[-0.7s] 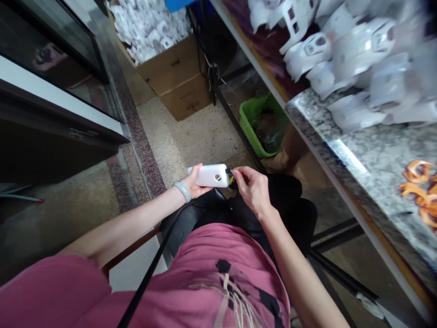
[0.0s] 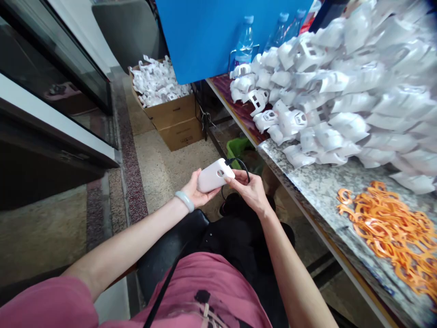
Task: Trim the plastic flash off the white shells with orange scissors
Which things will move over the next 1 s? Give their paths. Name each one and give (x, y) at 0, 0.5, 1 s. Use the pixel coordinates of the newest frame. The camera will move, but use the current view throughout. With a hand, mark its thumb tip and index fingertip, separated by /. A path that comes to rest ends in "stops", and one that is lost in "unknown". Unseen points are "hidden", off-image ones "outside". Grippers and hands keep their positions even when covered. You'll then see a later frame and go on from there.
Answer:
white power bank with black cable: (215, 176) (213, 177) (200, 175)
left hand: (202, 169)/(211, 173) (207, 186)/(198, 163) (207, 184)/(200, 173)
right hand: (226, 181)/(227, 173) (223, 166)/(226, 168) (241, 156)/(231, 163)

